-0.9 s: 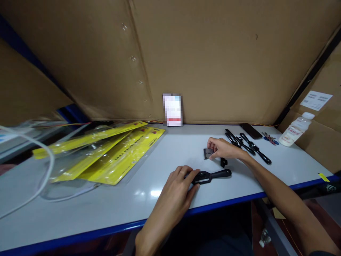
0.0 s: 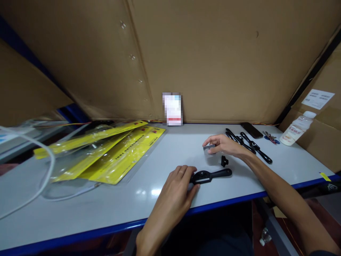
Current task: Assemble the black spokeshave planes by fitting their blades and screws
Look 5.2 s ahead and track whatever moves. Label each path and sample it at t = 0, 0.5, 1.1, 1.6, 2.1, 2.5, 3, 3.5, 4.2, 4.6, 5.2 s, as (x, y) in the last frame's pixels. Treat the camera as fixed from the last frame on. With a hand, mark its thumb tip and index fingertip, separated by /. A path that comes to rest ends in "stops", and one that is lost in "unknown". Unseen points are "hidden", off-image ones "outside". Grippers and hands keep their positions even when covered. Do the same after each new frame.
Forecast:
slotted steel blade: (208, 147) (207, 158) (207, 159) (203, 166) (203, 168) (203, 171) stops
left hand: (194, 182)/(199, 174) (189, 180)/(197, 178) (189, 180)/(196, 178) (189, 179)/(196, 176) (188, 178)/(196, 176) (189, 178)/(197, 175) (188, 178)/(197, 175) (187, 179)/(196, 175) (190, 177)/(199, 171) stops
right hand: (207, 153)/(204, 148) (206, 160)/(203, 157) (205, 159)/(201, 157) (204, 162)/(201, 158) (204, 165)/(202, 162) (205, 170)/(203, 167) (204, 171)/(203, 169) (203, 166)/(205, 166) (234, 134)/(233, 137) (228, 145)/(224, 142) (229, 146)/(225, 148)

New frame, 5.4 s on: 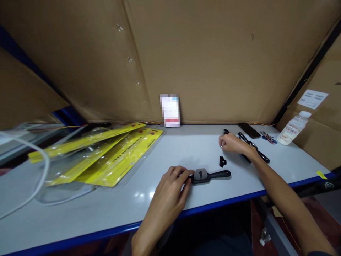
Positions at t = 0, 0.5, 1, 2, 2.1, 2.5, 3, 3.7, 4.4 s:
small silver screw: (221, 146) (202, 160) (198, 169) (196, 169) (196, 168) (196, 166) (199, 170) stops
right hand: (225, 147)/(220, 148) (203, 162)/(203, 162) (200, 167)/(199, 169) (201, 169)/(195, 171) (200, 168)/(194, 170) (198, 168)/(193, 171) (200, 172)/(198, 171) (198, 170)/(206, 174) (198, 170)/(194, 170)

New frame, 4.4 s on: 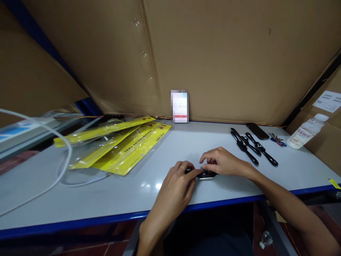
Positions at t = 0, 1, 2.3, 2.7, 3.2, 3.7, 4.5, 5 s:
right hand: (204, 167)/(200, 167) (204, 164)/(207, 167) (208, 170)/(204, 171) (213, 167)/(203, 171) (206, 171)/(203, 170) (209, 178)/(207, 179) (229, 163)/(227, 158) (232, 169)/(230, 164)

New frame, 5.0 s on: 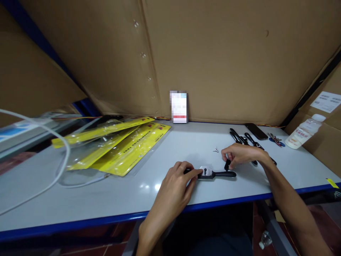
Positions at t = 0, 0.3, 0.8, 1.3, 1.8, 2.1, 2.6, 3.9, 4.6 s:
small black blade cap: (228, 164) (228, 161) (218, 156) (209, 162) (205, 172) stops
right hand: (231, 169)/(229, 164) (230, 166)/(227, 164) (216, 158)/(217, 156) (207, 163)/(212, 161) (204, 172)/(209, 170) (203, 173)/(206, 172) (205, 172)/(203, 168) (217, 149)/(217, 152) (219, 151)/(216, 151)

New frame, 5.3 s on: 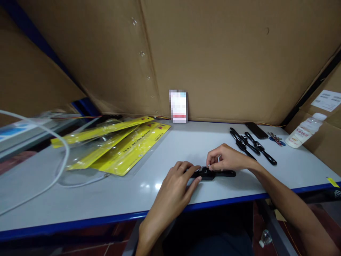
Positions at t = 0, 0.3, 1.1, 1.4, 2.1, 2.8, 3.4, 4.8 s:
silver thumb screw: (209, 167) (207, 170) (205, 168) (205, 168) (204, 168) (204, 166) (204, 164) (204, 162)
left hand: (199, 176)/(203, 169) (199, 176)/(203, 168) (198, 176)/(202, 169) (198, 176)/(203, 168) (198, 176)/(203, 168) (194, 175)/(202, 168) (192, 174)/(204, 167) (190, 175)/(205, 169)
right hand: (210, 168)/(208, 170) (209, 172)/(208, 174) (207, 170)/(205, 173) (207, 170)/(205, 173) (208, 169)/(207, 172) (205, 168)/(203, 172) (204, 167)/(199, 166) (206, 166)/(200, 168)

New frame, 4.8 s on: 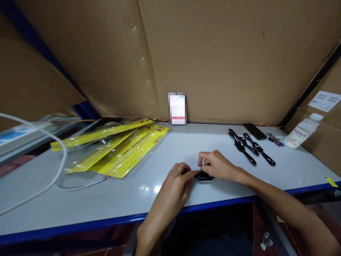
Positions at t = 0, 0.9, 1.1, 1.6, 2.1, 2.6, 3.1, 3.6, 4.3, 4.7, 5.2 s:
silver thumb screw: (202, 164) (206, 168) (206, 168) (207, 165) (204, 170) (206, 170) (205, 170) (204, 170) (204, 170) (204, 169) hidden
right hand: (205, 167)/(199, 169) (203, 174)/(202, 175) (203, 173)/(203, 175) (201, 171)/(207, 174) (204, 174)/(204, 176) (207, 174)/(202, 174) (202, 172)/(202, 175) (205, 173)/(205, 173) (202, 175)/(210, 178) (203, 176)/(203, 173) (199, 174)/(205, 178)

